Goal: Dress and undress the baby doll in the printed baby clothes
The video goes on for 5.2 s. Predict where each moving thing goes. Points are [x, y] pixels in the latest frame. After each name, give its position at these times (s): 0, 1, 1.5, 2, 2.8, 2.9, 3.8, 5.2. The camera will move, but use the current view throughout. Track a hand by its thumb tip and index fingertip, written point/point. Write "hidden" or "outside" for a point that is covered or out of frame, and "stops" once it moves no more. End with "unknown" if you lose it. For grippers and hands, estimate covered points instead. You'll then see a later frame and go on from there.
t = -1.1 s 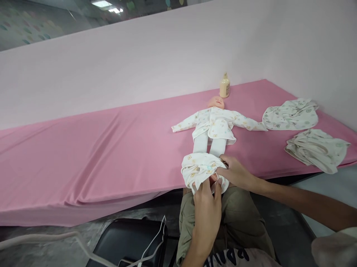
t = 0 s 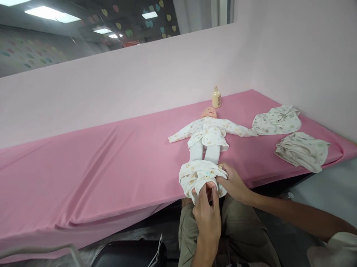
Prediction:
printed baby pants: [201, 177] [205, 167] [206, 171] [205, 172] stops
printed baby shirt: [209, 132] [209, 132] [209, 132] [209, 132] [206, 128] [206, 124] [207, 129] [206, 124]
left hand: [212, 191]/[209, 183] [213, 187]/[212, 176] [190, 189]/[187, 176] [184, 171]/[186, 168] [185, 125]/[188, 127] [187, 123]/[189, 127] [190, 143]/[192, 139] [189, 128]/[188, 130]
right hand: [218, 177]/[216, 173] [219, 159]/[217, 156] [229, 164]/[220, 160] [223, 162]/[221, 161] [218, 130]/[218, 133] [221, 124]/[221, 127] [221, 146]/[223, 147] [224, 123]/[225, 127]

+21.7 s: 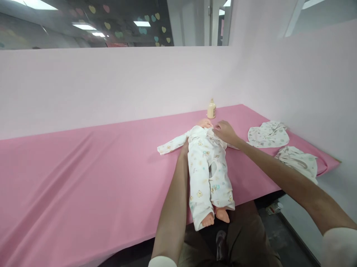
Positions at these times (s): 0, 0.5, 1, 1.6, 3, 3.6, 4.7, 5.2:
printed baby pants: [209, 174] [211, 182] stops
printed baby shirt: [202, 135] [206, 137] [208, 143] [206, 143] [207, 146] stops
right hand: [213, 131]/[214, 131] [221, 136]/[223, 138] [227, 152]/[227, 151] [226, 151]/[229, 158] [209, 134]/[209, 136] [203, 129]/[201, 132] [211, 130]/[211, 130] [202, 133]/[205, 133]

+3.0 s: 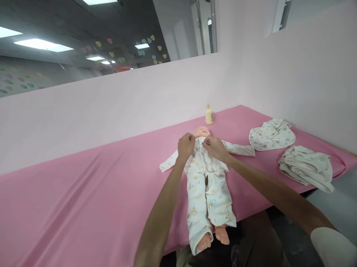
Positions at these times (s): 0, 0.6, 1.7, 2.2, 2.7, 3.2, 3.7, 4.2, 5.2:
left hand: [193, 138]/[195, 141] [195, 142]/[197, 142] [194, 141]/[197, 141] [195, 143]/[195, 145] [197, 144]/[197, 147] [196, 140]/[199, 143] [192, 143]/[193, 145] [195, 150]/[195, 151] [196, 151]/[195, 152]
right hand: [204, 143]/[205, 145] [199, 138]/[199, 140] [207, 138]/[208, 138] [199, 142]/[201, 142] [201, 141]/[204, 142] [204, 142]/[206, 142] [199, 150]/[206, 146] [204, 150]/[205, 149] [204, 150]/[206, 151]

